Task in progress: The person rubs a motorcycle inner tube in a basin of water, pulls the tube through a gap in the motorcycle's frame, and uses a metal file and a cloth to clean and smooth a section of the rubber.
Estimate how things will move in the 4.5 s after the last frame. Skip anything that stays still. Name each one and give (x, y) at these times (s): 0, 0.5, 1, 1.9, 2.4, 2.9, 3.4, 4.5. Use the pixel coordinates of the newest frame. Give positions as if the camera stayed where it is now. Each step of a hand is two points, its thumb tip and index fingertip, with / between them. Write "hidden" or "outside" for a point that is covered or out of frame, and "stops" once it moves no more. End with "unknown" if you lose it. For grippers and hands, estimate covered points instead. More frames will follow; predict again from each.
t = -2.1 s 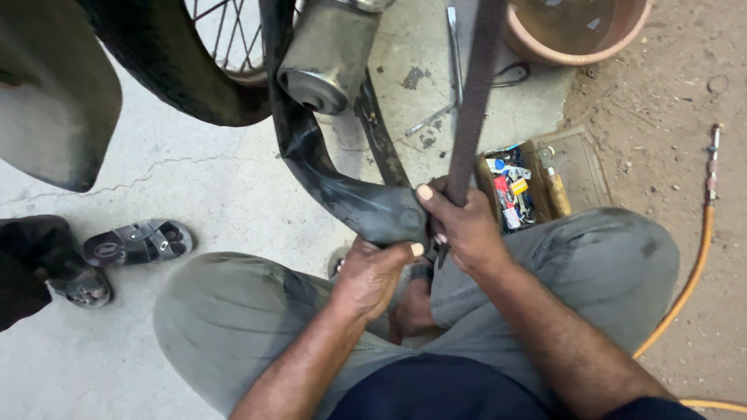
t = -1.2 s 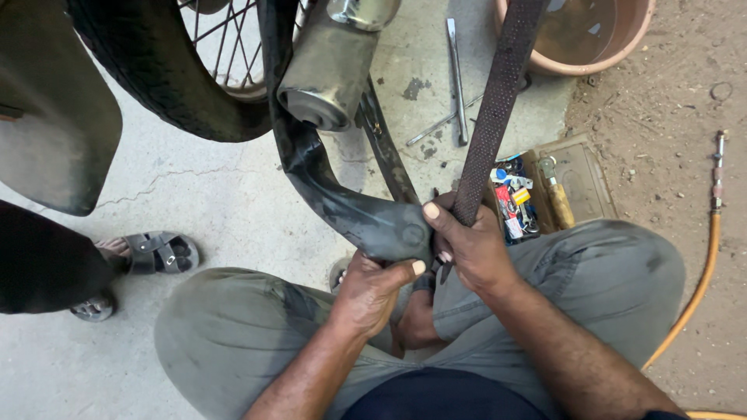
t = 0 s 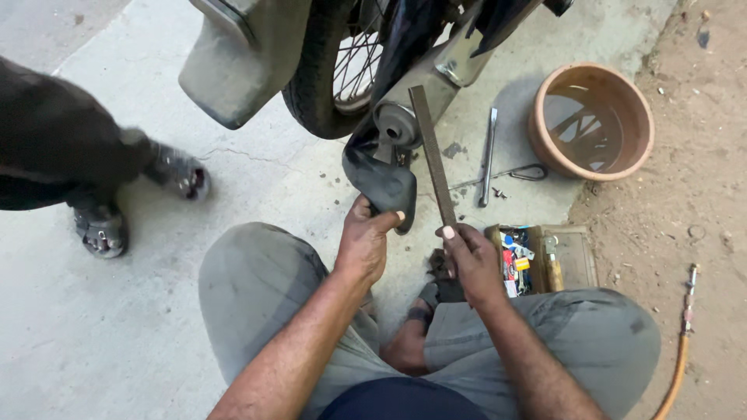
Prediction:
long flat metal file: (437, 171) (426, 177) (400, 187) (415, 181) (408, 185) (409, 194) (425, 178) (430, 192)
left hand: (400, 217)/(395, 191) (395, 215)/(393, 196) (390, 218)/(385, 196) (392, 218)/(390, 196) (394, 216)/(388, 191) (386, 209)/(386, 191) (396, 217)/(394, 189) (372, 192)/(388, 199)
right hand: (446, 232)/(438, 235) (444, 239)/(440, 233) (421, 251)/(423, 240) (452, 238)/(445, 232) (443, 248)/(437, 230) (433, 248)/(426, 221) (447, 243)/(441, 225) (444, 247)/(446, 237)

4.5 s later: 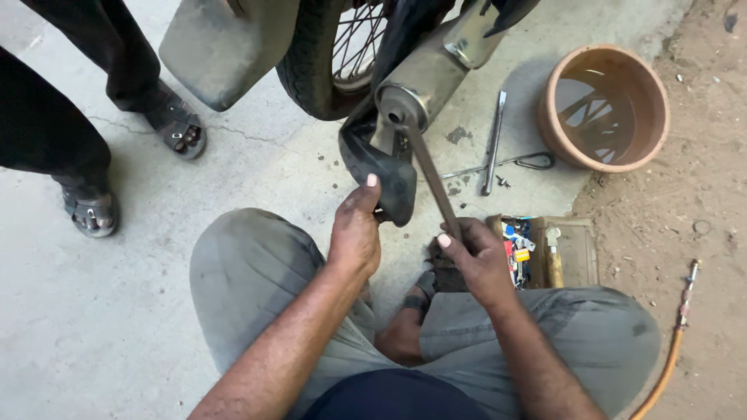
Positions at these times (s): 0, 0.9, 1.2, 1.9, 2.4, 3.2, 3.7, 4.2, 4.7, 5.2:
long flat metal file: (432, 181) (668, 161) (460, 186) (427, 206) (417, 132) (437, 136) (421, 120) (417, 148) (430, 210) (436, 256)
left hand: (371, 180)/(388, 187) (382, 179)/(397, 181) (407, 210)/(398, 177) (397, 205)/(398, 184) (415, 215)/(417, 204) (414, 218)/(415, 196) (410, 222)/(414, 202) (411, 220)/(418, 202) (406, 217)/(411, 203) (403, 218)/(408, 197)
right hand: (444, 239)/(446, 228) (571, 227)/(532, 213) (484, 260)/(458, 274) (457, 277)/(457, 244) (442, 227)/(450, 193) (457, 230)/(463, 197) (440, 218)/(446, 188) (439, 245)/(444, 216) (449, 287)/(455, 255) (459, 312)/(462, 279)

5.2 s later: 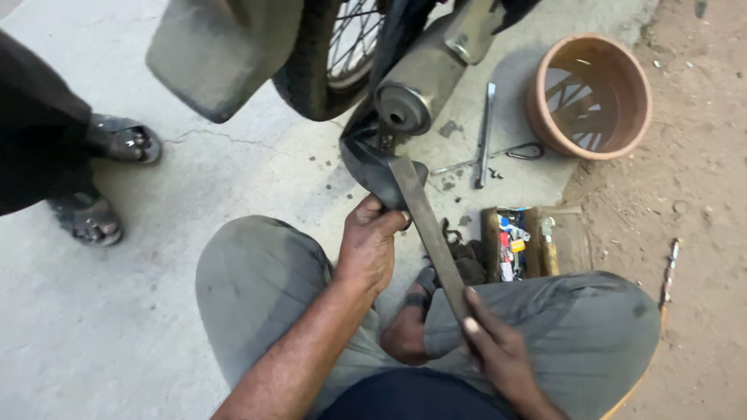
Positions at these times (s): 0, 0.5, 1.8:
long flat metal file: (439, 254) (443, 236) (435, 239)

